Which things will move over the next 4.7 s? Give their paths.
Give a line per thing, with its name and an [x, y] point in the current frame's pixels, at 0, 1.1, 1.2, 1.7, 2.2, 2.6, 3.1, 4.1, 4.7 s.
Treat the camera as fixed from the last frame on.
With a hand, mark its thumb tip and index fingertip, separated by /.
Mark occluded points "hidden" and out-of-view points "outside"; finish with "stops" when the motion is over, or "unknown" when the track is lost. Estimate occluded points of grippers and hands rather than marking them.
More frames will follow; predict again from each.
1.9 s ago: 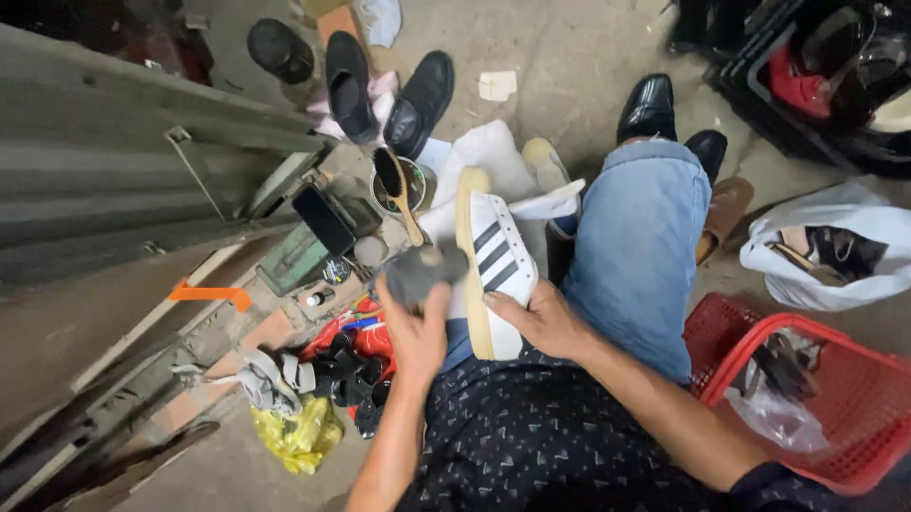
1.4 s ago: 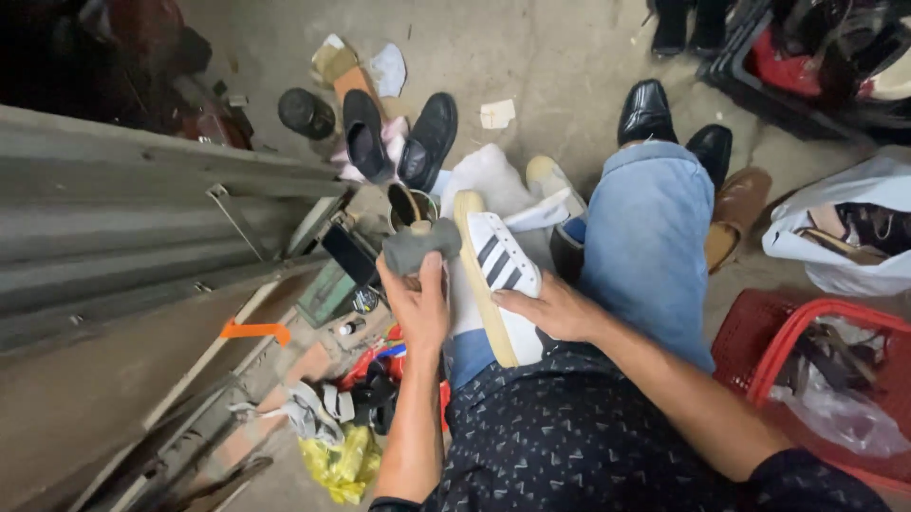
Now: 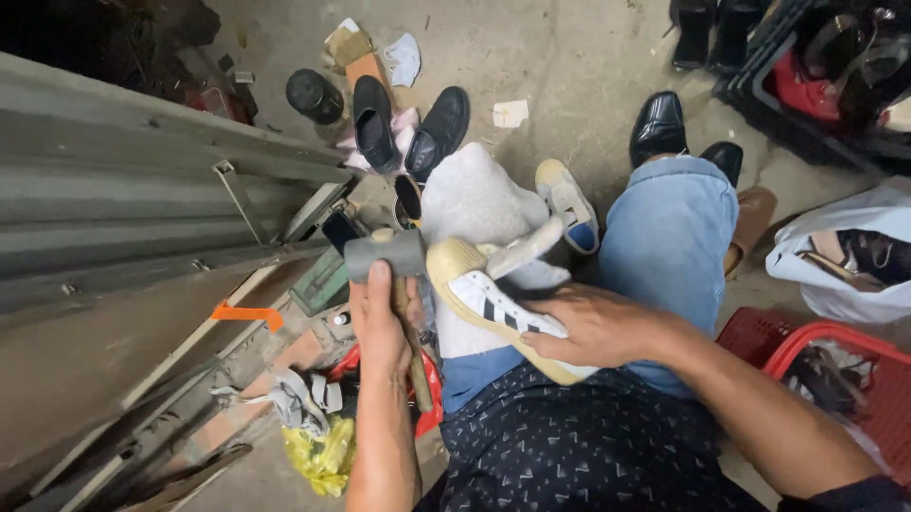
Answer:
white sneaker with black stripes: [498, 310] [530, 278] [533, 289] [545, 301] [546, 309] [535, 268] [506, 289] [502, 300] [504, 276]
gray rubber mallet: [384, 256] [416, 282] [426, 290] [443, 317] [453, 327] [439, 312] [442, 296] [420, 249] [395, 274]
left hand: [377, 266]/[385, 256] [414, 295]/[397, 257] [412, 312]/[410, 275] [442, 335]/[443, 303] [455, 352]/[449, 307] [442, 340]/[427, 291] [454, 320]/[426, 277] [431, 257]/[397, 225] [398, 294]/[410, 312]
right hand: [510, 334]/[538, 339] [525, 375]/[505, 324] [554, 368]/[524, 327] [558, 381]/[533, 330] [560, 297]/[540, 300] [513, 299]/[512, 302] [499, 293]/[490, 291] [500, 253]/[484, 232] [493, 289]/[534, 279]

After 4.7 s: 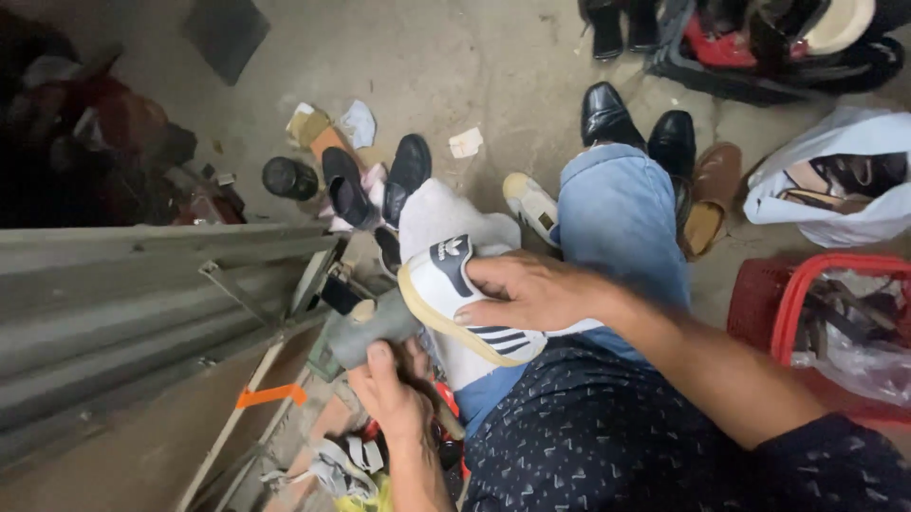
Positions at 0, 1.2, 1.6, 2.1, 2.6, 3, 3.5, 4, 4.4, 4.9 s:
white sneaker with black stripes: [470, 302] [504, 279] [491, 306] [497, 282] [493, 293] [484, 308] [492, 319] [491, 320] [488, 317] [499, 271]
gray rubber mallet: [373, 326] [434, 333] [428, 326] [432, 303] [419, 304] [397, 298] [394, 321] [391, 317] [379, 294] [377, 296]
left hand: [378, 344]/[398, 358] [450, 346]/[420, 323] [444, 342]/[409, 315] [454, 303]/[397, 295] [447, 312]/[402, 293] [406, 308]/[386, 299] [396, 335]/[395, 329] [400, 329]/[381, 310] [380, 303]/[377, 298] [380, 301]/[381, 301]
right hand: [463, 316]/[499, 297] [490, 371]/[509, 360] [494, 386]/[489, 375] [494, 314]/[495, 315] [491, 320]/[486, 317] [499, 343]/[493, 332] [491, 325]/[511, 335] [474, 307]/[490, 320] [470, 311]/[485, 316] [481, 307]/[483, 307]

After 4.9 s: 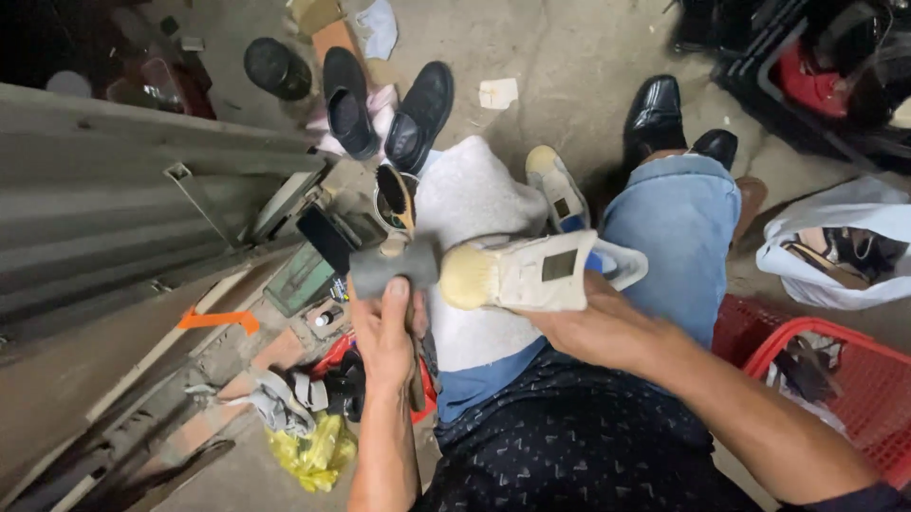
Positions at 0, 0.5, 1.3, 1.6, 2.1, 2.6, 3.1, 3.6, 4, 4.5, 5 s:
white sneaker with black stripes: [538, 276] [548, 288] [555, 292] [553, 296] [541, 294] [511, 321] [511, 319] [501, 316] [505, 316] stops
gray rubber mallet: [393, 267] [410, 284] [423, 301] [425, 320] [433, 316] [424, 322] [433, 329] [428, 317] [415, 287] [408, 250] [422, 283]
left hand: [397, 275]/[394, 272] [415, 302]/[406, 287] [428, 319]/[421, 285] [431, 353]/[406, 291] [443, 347]/[421, 292] [438, 352]/[414, 306] [449, 356]/[421, 307] [449, 340]/[415, 296] [446, 303]/[376, 262] [422, 259]/[392, 236] [440, 298]/[409, 266]
right hand: [512, 312]/[507, 307] [573, 367]/[539, 287] [517, 334]/[499, 310] [493, 357]/[498, 347] [492, 376]/[506, 357] [490, 386]/[473, 373] [509, 366]/[489, 324] [492, 351]/[483, 320] [500, 356]/[489, 335] [499, 360]/[488, 338] [502, 352]/[492, 337]

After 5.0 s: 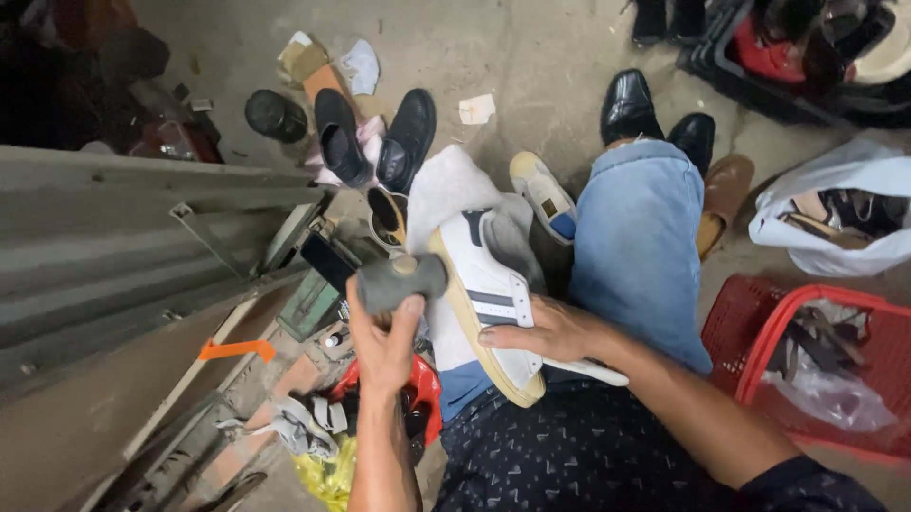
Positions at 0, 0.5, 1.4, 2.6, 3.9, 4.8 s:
white sneaker with black stripes: [488, 302] [502, 301] [497, 265] [521, 235] [518, 241] [506, 234]
gray rubber mallet: [401, 280] [427, 300] [399, 289] [437, 293] [448, 265] [428, 245]
left hand: [418, 292]/[389, 267] [442, 318]/[412, 287] [405, 295]/[410, 293] [449, 296]/[430, 275] [461, 268]/[431, 251] [461, 251]/[394, 234]
right hand: [483, 340]/[476, 330] [485, 269]/[479, 253] [470, 305]/[459, 280] [495, 306]/[491, 296] [509, 307]/[499, 261] [513, 282]/[508, 270]

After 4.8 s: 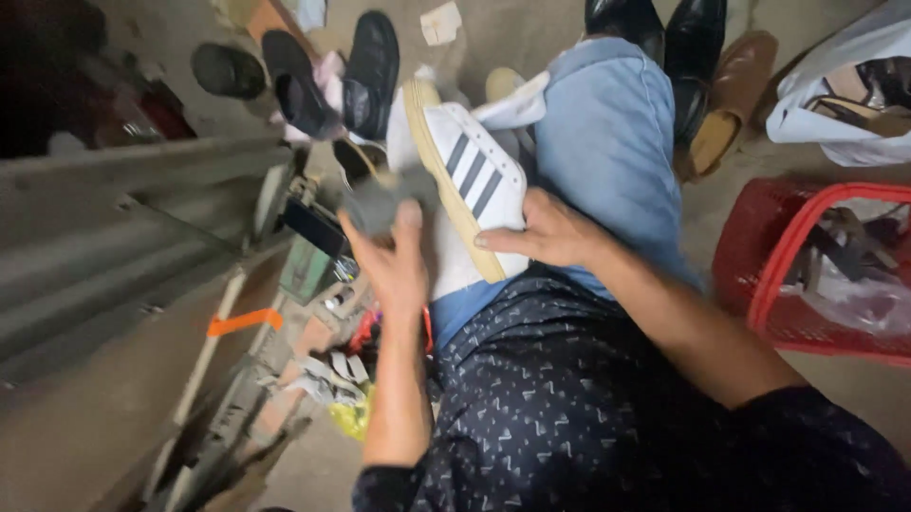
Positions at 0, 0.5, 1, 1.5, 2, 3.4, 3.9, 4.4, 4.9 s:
white sneaker with black stripes: [467, 178] [477, 203] [476, 220] [480, 225] [502, 215] [472, 172] [482, 195] [485, 199] [479, 207]
gray rubber mallet: [389, 203] [382, 207] [378, 214] [349, 162] [390, 180] [392, 250] [378, 219] [311, 234] [314, 203]
left hand: [423, 205]/[352, 197] [409, 210]/[343, 201] [414, 222]/[362, 205] [363, 161]/[312, 158] [418, 181]/[349, 180] [410, 259]/[401, 253] [390, 243]/[397, 251] [340, 253]/[363, 265] [331, 236]/[351, 249]
right hand: [481, 233]/[478, 217] [485, 233]/[486, 222] [486, 245]/[481, 237] [486, 247]/[485, 246] [491, 234]/[487, 223] [491, 157]/[495, 162] [499, 177]/[507, 184] [497, 180]/[505, 180] [487, 185]/[497, 175]

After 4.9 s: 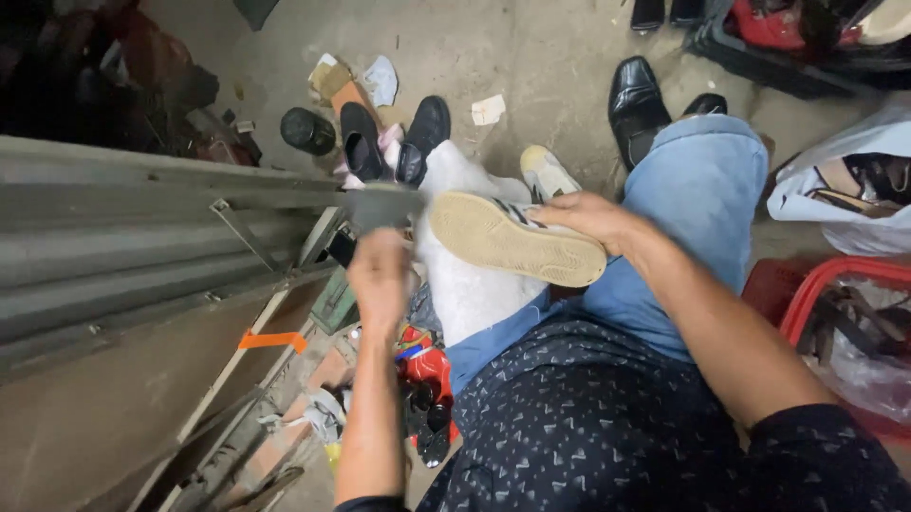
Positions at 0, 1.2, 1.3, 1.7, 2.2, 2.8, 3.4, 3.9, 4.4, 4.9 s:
white sneaker with black stripes: [515, 238] [483, 224] [475, 228] [479, 225] [480, 216] [479, 221] [491, 228] [505, 234] [497, 188] [502, 173]
gray rubber mallet: [382, 208] [396, 199] [359, 230] [457, 227] [378, 209] [395, 157] [432, 190] [444, 229] [422, 210] [406, 203]
left hand: [390, 238]/[403, 253] [414, 237]/[419, 255] [438, 244]/[439, 261] [467, 251]/[462, 269] [395, 239]/[404, 237] [403, 181]/[408, 173] [432, 213]/[439, 211] [439, 250]/[447, 264] [435, 241]/[448, 252] [415, 231]/[428, 240]
right hand: [526, 215]/[533, 215] [492, 193]/[505, 192] [494, 195]/[507, 195] [502, 199]/[511, 199] [466, 233]/[474, 177] [473, 255]/[487, 182] [467, 256]/[496, 180] [493, 231]/[517, 183] [488, 174]/[521, 156] [497, 154]/[526, 147]

